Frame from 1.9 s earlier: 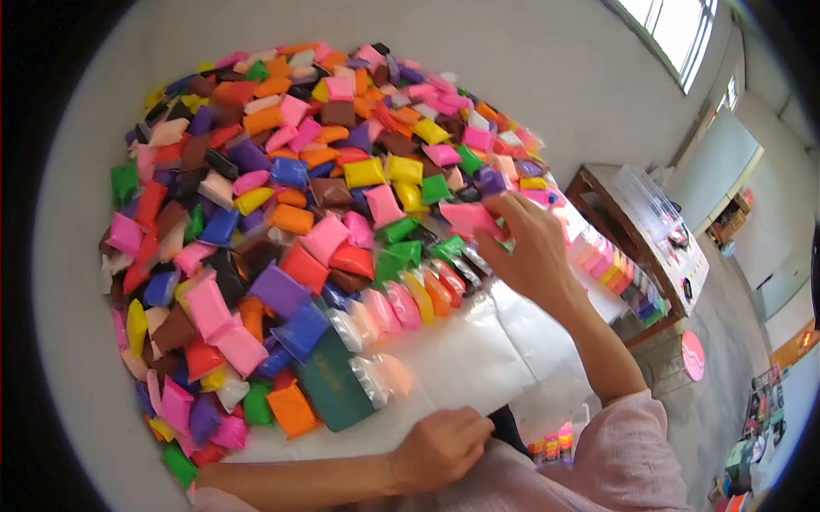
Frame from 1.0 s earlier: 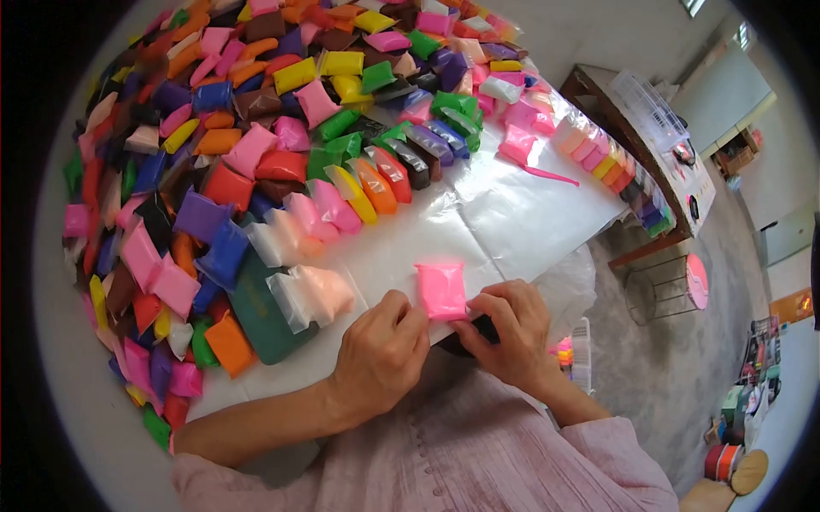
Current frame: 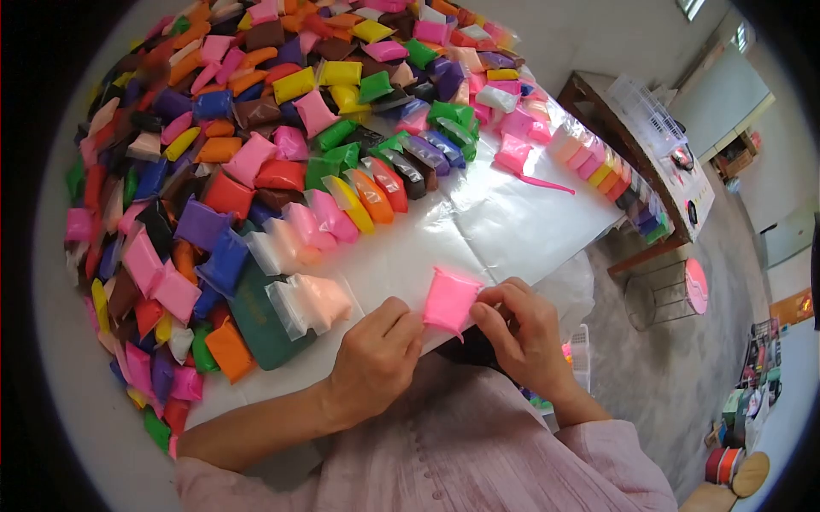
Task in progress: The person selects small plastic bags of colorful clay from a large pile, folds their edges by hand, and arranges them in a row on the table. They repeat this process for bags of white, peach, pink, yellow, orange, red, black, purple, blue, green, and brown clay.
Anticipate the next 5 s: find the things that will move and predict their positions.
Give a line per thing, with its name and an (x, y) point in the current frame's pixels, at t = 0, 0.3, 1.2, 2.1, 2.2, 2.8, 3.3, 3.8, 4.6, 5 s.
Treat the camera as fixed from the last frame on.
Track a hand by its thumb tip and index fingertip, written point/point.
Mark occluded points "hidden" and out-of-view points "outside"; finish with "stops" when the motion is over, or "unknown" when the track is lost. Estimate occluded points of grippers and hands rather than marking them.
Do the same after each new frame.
light pink clay bag: (451, 301) (458, 304) (337, 285) stops
hot pink clay bag: (291, 143) (291, 143) (291, 143) (291, 143) (291, 143) (289, 122) (419, 294) (417, 297) (418, 302) (424, 306)
pale pink clay bag: (315, 113) (315, 113) (315, 113) (315, 113) (309, 111) (328, 121) (345, 131) stops
left hand: (418, 335)/(417, 330) (423, 338)/(417, 326) (436, 391)/(424, 384) (429, 390)/(421, 385) (427, 389)/(420, 383) (433, 388)/(421, 388) (427, 337)/(407, 330) (421, 335)/(410, 319) (403, 339)/(400, 335) (400, 346)/(399, 344)
right hand: (471, 311)/(483, 310) (470, 324)/(441, 264) (364, 312)/(331, 262) (339, 168)/(319, 148) (310, 135)/(288, 124) (307, 124)/(290, 101) (435, 322)/(426, 294) (445, 324)/(454, 309) (445, 334)/(448, 330) (436, 355)/(439, 316)

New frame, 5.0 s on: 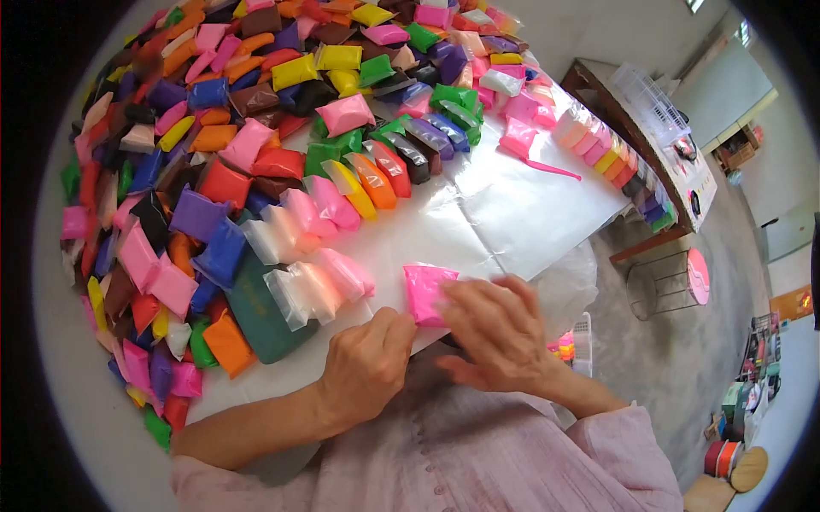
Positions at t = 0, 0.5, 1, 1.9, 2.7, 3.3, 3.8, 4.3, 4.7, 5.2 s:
hot pink clay bag: (429, 294) (422, 296) (423, 291) (429, 300) (371, 252) (362, 264) stops
yellow clay bag: (340, 56) (340, 56) (340, 56) (340, 56) (340, 56) (340, 56) (340, 56) (340, 56) (340, 57) (411, 70)
left hand: (405, 336)/(403, 334) (404, 331)/(403, 328) (402, 336)/(404, 330) (415, 355)/(410, 359) (416, 369)/(414, 360) (418, 372)/(416, 363) (425, 371)/(424, 359) (453, 358)/(442, 359) (445, 357)/(441, 357) (457, 354)/(448, 349)
right hand: (443, 345)/(446, 304) (426, 352)/(414, 285) (458, 324)/(463, 320) (419, 323)/(446, 267) (391, 279)/(364, 221) (391, 292)/(360, 234) (402, 299)/(377, 240) (438, 256)/(416, 212) (340, 62)/(344, 39) (372, 82)/(417, 61)

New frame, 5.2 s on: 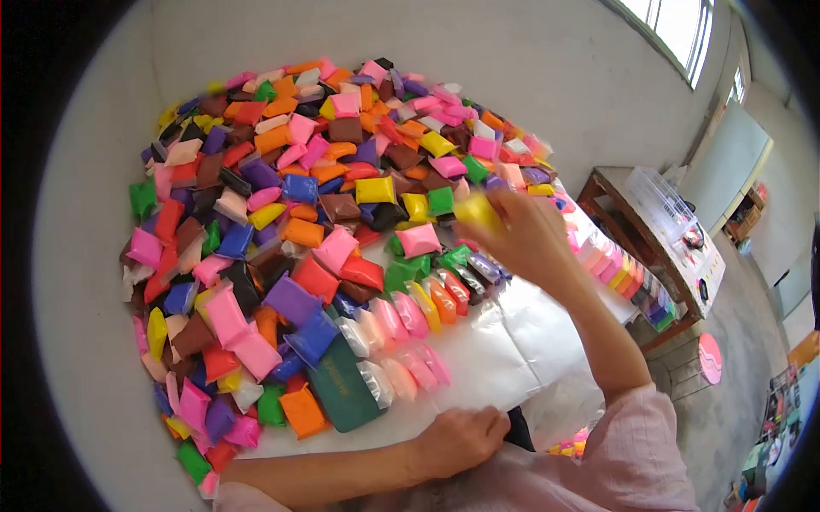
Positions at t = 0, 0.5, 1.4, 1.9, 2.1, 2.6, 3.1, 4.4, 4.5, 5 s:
yellow clay bag: (475, 212) (497, 372) (501, 376) (516, 378) (519, 379) (448, 354) stops
left hand: (498, 434)/(492, 430) (496, 402)/(486, 392) (484, 401)/(482, 400) (493, 409)/(493, 404) (495, 407)/(489, 403) (492, 451)/(485, 449) (495, 450)/(484, 449) (510, 438)/(497, 439) (508, 439)/(498, 440) (501, 442)/(494, 441)
right hand: (459, 232)/(487, 214) (511, 367)/(517, 348) (517, 404)/(519, 377) (536, 384)/(527, 355) (525, 389)/(502, 361) (464, 375)/(445, 335) (460, 379)/(447, 334) (417, 196)/(415, 191) (413, 185)/(415, 183) (353, 221)/(330, 203)

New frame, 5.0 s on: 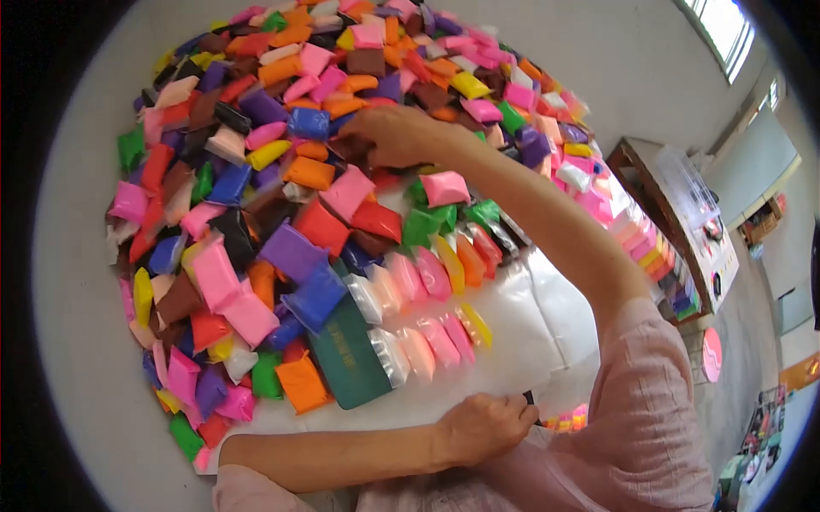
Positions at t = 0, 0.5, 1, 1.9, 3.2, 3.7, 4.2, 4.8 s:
left hand: (517, 425)/(511, 423) (515, 422)/(514, 421) (519, 423)/(510, 423) (521, 427)/(515, 422) (520, 372)/(524, 364) (518, 373)/(522, 370) (514, 381)/(524, 369) (510, 382)/(519, 372)
right hand: (370, 162)/(343, 140) (463, 115)/(455, 109) (449, 115)/(452, 114) (458, 72)/(467, 65) (563, 376)/(578, 363) (549, 373)/(563, 369) (524, 391)/(534, 342) (557, 385)/(574, 361)

